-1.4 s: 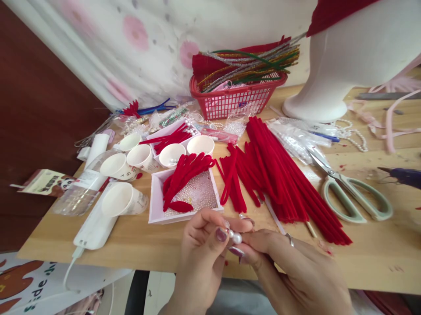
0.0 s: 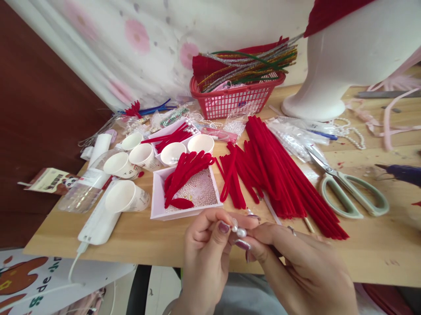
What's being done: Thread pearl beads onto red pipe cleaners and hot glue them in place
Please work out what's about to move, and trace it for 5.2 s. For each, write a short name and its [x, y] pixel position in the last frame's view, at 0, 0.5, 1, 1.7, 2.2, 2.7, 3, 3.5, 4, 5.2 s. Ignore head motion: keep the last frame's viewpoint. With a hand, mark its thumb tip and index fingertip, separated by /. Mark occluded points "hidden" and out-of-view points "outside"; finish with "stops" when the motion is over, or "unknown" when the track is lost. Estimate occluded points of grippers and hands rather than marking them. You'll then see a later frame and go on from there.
red pipe cleaner with pearl beads: [242, 233] [252, 241] [251, 237] [239, 236] [234, 235] [236, 242] [238, 244] [243, 248] [244, 245] [264, 262]
left hand: [231, 217]/[236, 226] [264, 244]/[258, 244] [254, 231]/[241, 222] [227, 225]/[227, 220] [219, 223]/[219, 227] [216, 227]/[224, 235] [216, 229]/[224, 230] [225, 232]/[231, 239] [224, 223]/[231, 229] [269, 258]/[262, 253]
right hand: [244, 237]/[246, 254] [246, 236]/[235, 241] [252, 242]/[237, 230] [249, 245]/[235, 240] [232, 246]/[223, 236] [236, 246]/[229, 268] [244, 251]/[229, 263] [244, 252]/[228, 255] [246, 252]/[237, 270] [242, 255]/[225, 250]

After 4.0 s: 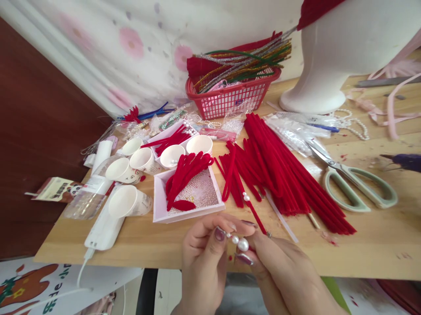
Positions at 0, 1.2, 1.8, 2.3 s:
red pipe cleaner with pearl beads: [245, 245] [266, 261] [258, 259] [255, 241]
left hand: [223, 223]/[230, 229] [268, 258]/[261, 252] [256, 260]/[259, 262] [203, 245]/[204, 245]
right hand: [249, 252]/[240, 270] [245, 255]/[227, 250] [258, 257]/[231, 258] [261, 252]/[237, 251]

